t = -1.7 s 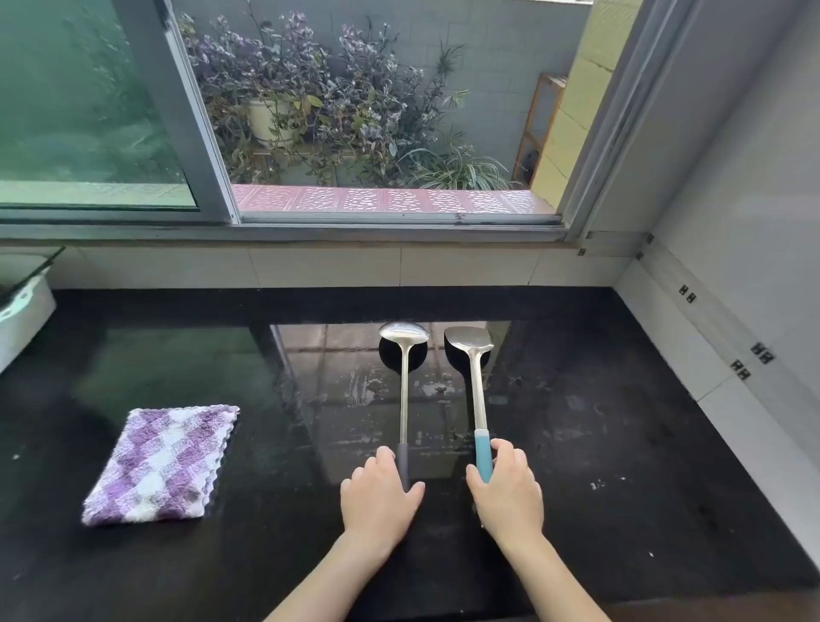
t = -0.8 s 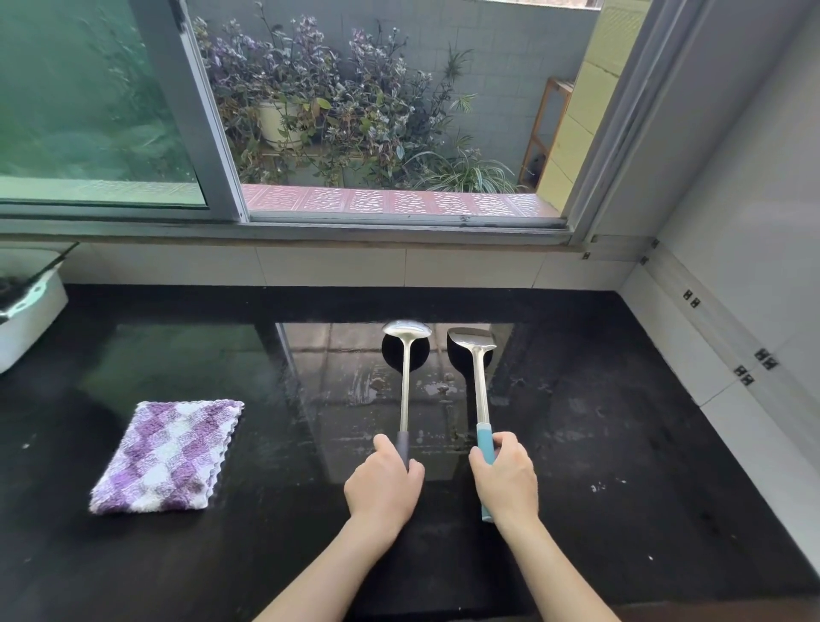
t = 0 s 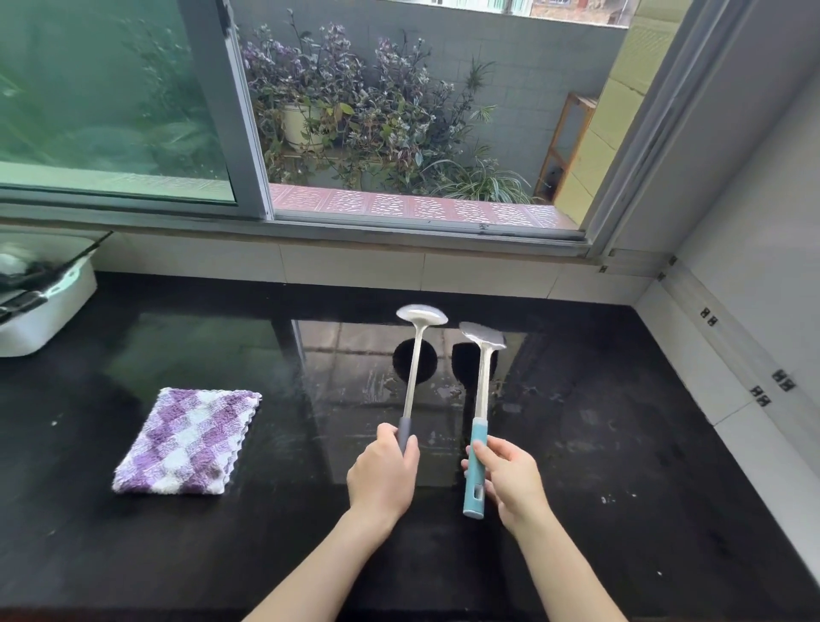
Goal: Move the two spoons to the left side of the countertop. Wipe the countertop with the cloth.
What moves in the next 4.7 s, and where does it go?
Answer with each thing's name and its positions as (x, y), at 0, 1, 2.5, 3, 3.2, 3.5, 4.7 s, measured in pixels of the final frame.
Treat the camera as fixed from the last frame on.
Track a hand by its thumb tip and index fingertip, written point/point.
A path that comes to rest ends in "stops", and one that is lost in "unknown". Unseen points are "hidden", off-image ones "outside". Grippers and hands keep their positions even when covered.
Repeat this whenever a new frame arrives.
steel ladle with dark gray handle: (410, 390) (255, 382) (13, 449) (24, 436) (24, 440) (19, 447) (15, 420)
steel spatula with light blue handle: (482, 408) (342, 390) (104, 429) (95, 431) (86, 436) stops
left hand: (409, 430)/(399, 438) (237, 434)/(233, 444) outside outside outside outside (149, 430)/(159, 396)
right hand: (475, 445)/(472, 441) (325, 437)/(329, 430) (70, 471)/(83, 464) (56, 472)/(75, 464) (50, 475)/(69, 465) (34, 482)/(53, 471) (152, 462)/(169, 414)

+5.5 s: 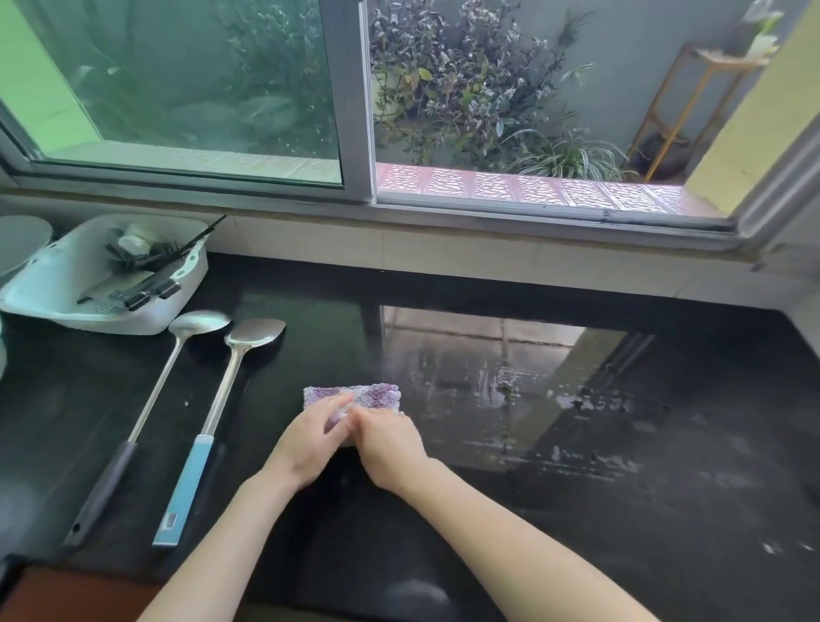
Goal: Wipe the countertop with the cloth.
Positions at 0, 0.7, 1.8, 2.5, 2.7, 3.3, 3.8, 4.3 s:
purple and white checkered cloth: (351, 413) (446, 389) (505, 529) (501, 414) (499, 383) (495, 315) (505, 306) (541, 313)
left hand: (357, 412)/(351, 389) (425, 396)/(441, 382) (489, 568)/(481, 539) (492, 416)/(485, 380) (489, 383)/(483, 350) (493, 329)/(487, 290) (500, 300)/(494, 279) (537, 311)/(534, 289)
right hand: (367, 436)/(351, 412) (482, 399)/(461, 366) (524, 541)/(512, 508) (496, 431)/(507, 395) (488, 392)/(502, 352) (486, 329)/(500, 294) (506, 304)/(510, 284) (542, 312)/(543, 294)

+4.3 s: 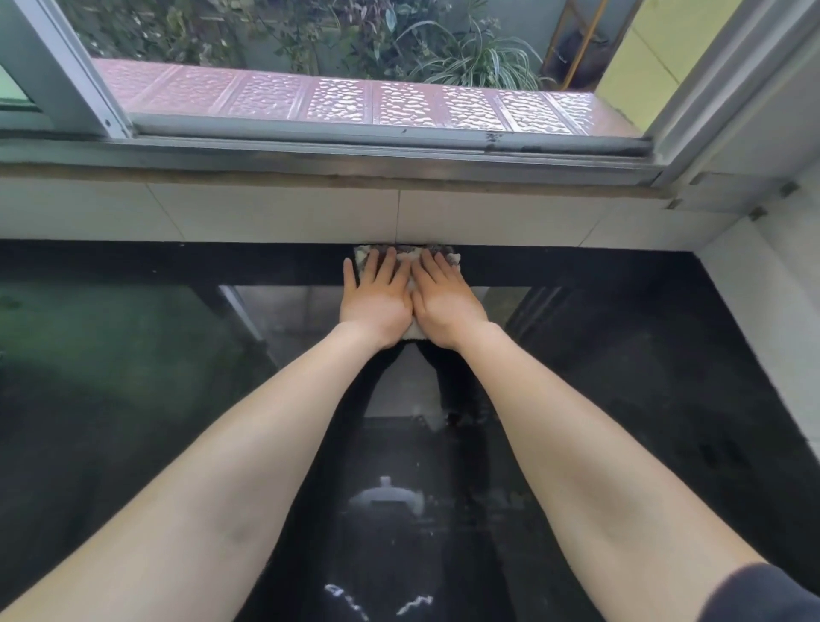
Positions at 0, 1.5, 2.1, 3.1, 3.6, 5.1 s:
purple and white checkered cloth: (410, 290) outside outside (536, 509) (513, 428) (513, 282)
left hand: (406, 287)/(403, 254) outside outside/(512, 603) (539, 517)/(520, 453) (516, 431)/(497, 380) (516, 275)/(506, 246)
right hand: (413, 286)/(417, 258) outside/(466, 614) outside/(535, 603) (542, 519)/(538, 450) (513, 429)/(520, 379) (519, 276)/(519, 247)

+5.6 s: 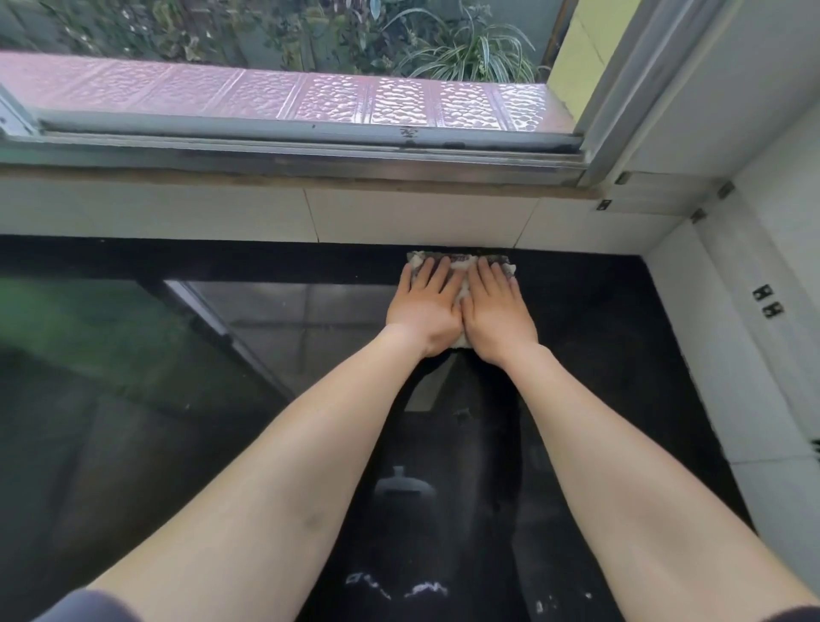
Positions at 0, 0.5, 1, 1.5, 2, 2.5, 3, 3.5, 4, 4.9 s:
purple and white checkered cloth: (461, 298) (474, 397) (485, 549) outside outside outside (575, 472) (543, 360) (529, 292) (606, 295)
left hand: (460, 296)/(458, 263) (477, 402)/(469, 355) (493, 563)/(483, 492) outside/(494, 604) outside/(573, 613) outside/(627, 578) (588, 479)/(570, 420) (551, 359)/(531, 317) (535, 286)/(521, 254) (614, 296)/(600, 261)
right hand: (467, 293)/(476, 262) (482, 396)/(490, 352) (499, 547)/(510, 492) outside/(526, 604) outside/(590, 594) outside/(640, 572) (582, 466)/(589, 416) (550, 355)/(556, 316) (537, 283)/(544, 252) (611, 293)/(618, 263)

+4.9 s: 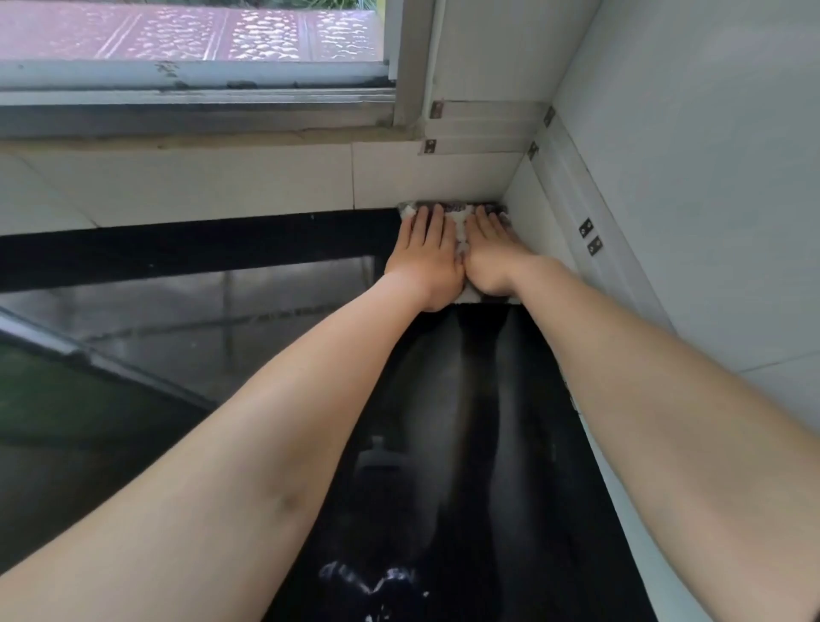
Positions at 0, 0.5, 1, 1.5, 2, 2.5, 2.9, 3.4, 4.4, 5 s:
purple and white checkered cloth: (460, 250) (482, 326) (524, 476) outside outside outside outside outside outside outside
left hand: (461, 250)/(448, 213) (488, 339)/(473, 286) (534, 497)/(510, 426) outside/(547, 574) outside/(472, 608) outside outside outside outside outside
right hand: (465, 247)/(474, 213) (487, 327)/(502, 279) (530, 479)/(550, 417) outside/(593, 567) outside/(512, 588) outside outside outside outside outside

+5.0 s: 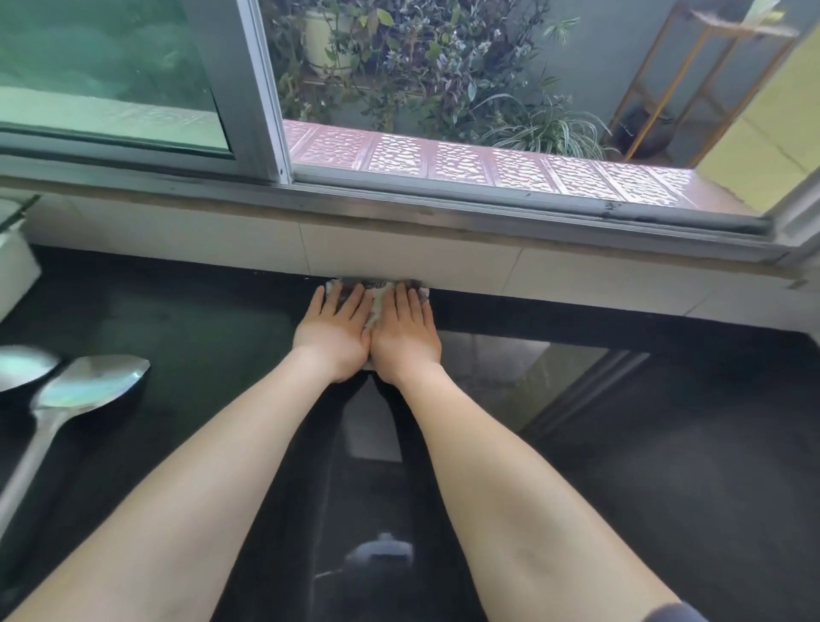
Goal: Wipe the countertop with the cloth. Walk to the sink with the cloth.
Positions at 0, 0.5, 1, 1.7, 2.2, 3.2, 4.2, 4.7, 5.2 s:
purple and white checkered cloth: (374, 322) (458, 424) (471, 616) outside outside hidden hidden hidden hidden
left hand: (371, 322)/(369, 289) (454, 429)/(448, 380) outside/(456, 547) outside outside unknown
right hand: (370, 338)/(395, 284) (465, 425)/(477, 379) outside/(499, 555) outside outside unknown

